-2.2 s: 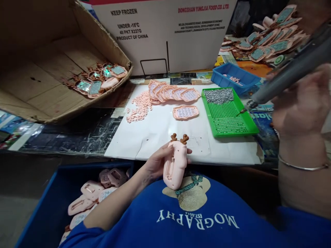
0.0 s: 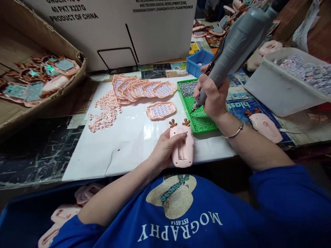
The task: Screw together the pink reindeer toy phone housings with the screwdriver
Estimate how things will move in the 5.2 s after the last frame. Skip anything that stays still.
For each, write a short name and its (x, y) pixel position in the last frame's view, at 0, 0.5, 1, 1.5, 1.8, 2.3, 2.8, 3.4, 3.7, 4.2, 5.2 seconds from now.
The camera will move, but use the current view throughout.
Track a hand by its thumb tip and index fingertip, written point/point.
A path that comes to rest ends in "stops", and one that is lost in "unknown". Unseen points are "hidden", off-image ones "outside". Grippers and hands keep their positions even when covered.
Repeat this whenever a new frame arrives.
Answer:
pink reindeer toy phone: (182, 145) (182, 145) (183, 144) (184, 146) (184, 147) (185, 155) (183, 150) (183, 151) (183, 151) (183, 152) (176, 136)
gray electric screwdriver: (233, 52) (230, 55) (263, 49) (239, 66) (251, 70) (239, 46) (233, 54) hidden hidden (226, 77) (238, 57)
left hand: (189, 133)/(184, 130) (189, 133)/(184, 129) (187, 133)/(184, 128) (189, 134)/(184, 129) (191, 134)/(185, 129) (191, 146)/(187, 140) (187, 140)/(185, 135) (188, 142)/(186, 134) (188, 143)/(187, 135) (189, 143)/(188, 138) (182, 139)/(180, 127)
right hand: (198, 74)/(202, 71) (195, 78)/(200, 75) (216, 61)/(220, 58) (189, 101)/(192, 96) (191, 109)/(195, 107) (201, 71)/(207, 69) (198, 77)/(204, 74) (181, 105)/(186, 87) (172, 112)/(177, 94) (171, 122)/(177, 113) (204, 74)/(208, 75)

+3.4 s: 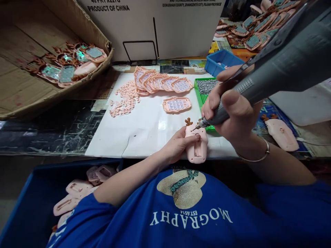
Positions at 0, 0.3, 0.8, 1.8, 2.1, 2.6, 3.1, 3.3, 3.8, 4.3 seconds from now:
pink reindeer toy phone: (197, 144) (196, 144) (197, 145) (191, 129) (188, 127) stops
gray electric screwdriver: (277, 68) (266, 68) (265, 70) (269, 57) (278, 50) (300, 79) (276, 95) (291, 65) (280, 51) (273, 54)
left hand: (204, 135)/(201, 129) (204, 136)/(201, 129) (205, 136)/(203, 133) (197, 132)/(195, 122) (194, 128)/(191, 119) (192, 125)/(189, 117) (194, 125)/(191, 117) (196, 127)/(192, 118) (195, 124)/(192, 117) (195, 124)/(191, 116)
right hand: (224, 90)/(224, 77) (210, 97)/(213, 84) (202, 109)/(202, 104) (231, 71)/(233, 73) (238, 65)/(241, 65) (235, 103)/(236, 89) (212, 120)/(217, 112) (239, 100)/(230, 91) (242, 67)/(242, 68) (239, 67)/(236, 69)

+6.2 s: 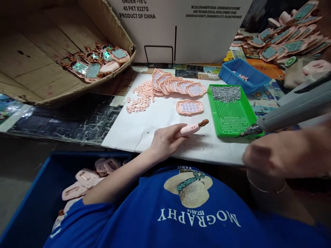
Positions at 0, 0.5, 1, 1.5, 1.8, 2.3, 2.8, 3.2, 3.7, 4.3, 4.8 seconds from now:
pink reindeer toy phone: (189, 130) (183, 133) (168, 137) (166, 166) (170, 170) (181, 163) (181, 159) (181, 158) (179, 158) (104, 174) hidden
left hand: (188, 138)/(190, 127) (182, 125)/(184, 126) (168, 126)/(175, 134) (175, 150)/(182, 164) (174, 150)/(187, 167) (182, 174)/(185, 165) (181, 172)/(183, 155) (177, 167)/(180, 154) (176, 166)/(180, 155) (109, 163)/(114, 159) (95, 78)/(93, 77)

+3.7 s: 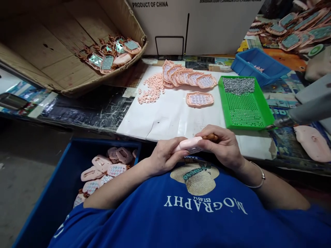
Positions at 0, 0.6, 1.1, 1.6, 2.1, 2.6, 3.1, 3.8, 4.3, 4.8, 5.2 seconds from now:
pink reindeer toy phone: (190, 144) (119, 156) hidden hidden hidden hidden hidden hidden hidden hidden hidden
pink antlered phone housing with circuit board: (132, 46) (132, 46) (132, 46) (132, 46) (155, 54) (222, 114) (227, 105) (188, 110) stops
pink keypad front cover: (200, 99) (200, 99) (200, 99) (200, 99) (200, 99) (200, 99) (193, 110) hidden hidden hidden hidden
left hand: (186, 151)/(190, 142) (124, 147)/(128, 144) (111, 67)/(109, 67) (135, 43)/(124, 33) (154, 51)/(153, 47) (202, 105)/(201, 99) (184, 116)/(185, 116) (168, 110)/(169, 111) stops
right hand: (196, 141)/(196, 138) (196, 135)/(193, 131) (195, 135)/(192, 135) (196, 132)/(193, 135) (205, 110)/(198, 108) (234, 101)/(213, 101) (240, 90)/(218, 91) (186, 119)/(181, 102) (186, 122)/(180, 105) stops

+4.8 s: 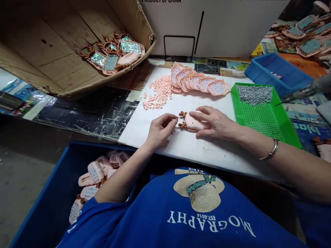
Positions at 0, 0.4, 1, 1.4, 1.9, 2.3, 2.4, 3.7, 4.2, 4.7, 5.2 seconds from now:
pink antlered phone housing with circuit board: (197, 121) (197, 121) (196, 123) (200, 121) (208, 137) (211, 150) (211, 148) (215, 149) (212, 152) (222, 146) (209, 146)
left hand: (178, 120)/(178, 121) (178, 120)/(179, 121) (179, 120)/(179, 122) (183, 127)/(182, 128) (209, 146)/(214, 141) (209, 152)/(210, 141) (209, 146)/(207, 140) (214, 145)/(214, 137) (197, 140)/(199, 133) (206, 136)/(204, 129) (218, 139)/(211, 128)
right hand: (195, 135)/(188, 115) (195, 135)/(189, 115) (194, 134)/(188, 118) (195, 130)/(191, 114) (210, 141)/(203, 122) (216, 141)/(210, 139) (214, 139)/(206, 134) (216, 140)/(213, 137) unknown

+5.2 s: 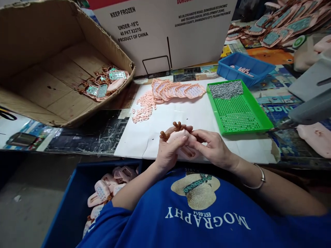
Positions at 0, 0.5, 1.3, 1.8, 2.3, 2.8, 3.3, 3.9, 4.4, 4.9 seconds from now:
pink antlered phone housing with circuit board: (183, 143) (178, 138) (177, 132) (177, 127) (181, 108) (185, 105) (181, 115) (180, 114) (176, 130) (179, 134)
pink keypad front cover: hidden hidden hidden hidden (182, 114) (186, 110) (182, 118) (180, 121) hidden hidden
left hand: (188, 136)/(184, 127) (174, 127)/(172, 121) (177, 126)/(174, 117) (174, 115)/(177, 110) (171, 90)/(172, 92) (174, 91)/(176, 93) (174, 107)/(175, 109) (168, 113)/(171, 114) (174, 131)/(172, 118) (175, 139)/(173, 118)
right hand: (187, 142)/(188, 141) (186, 142)/(184, 141) (184, 135)/(182, 136) (186, 127)/(185, 133) (193, 109)/(188, 110) (195, 113)/(198, 113) (190, 121)/(190, 124) (187, 126)/(187, 122) (176, 136)/(176, 125) (176, 146)/(173, 124)

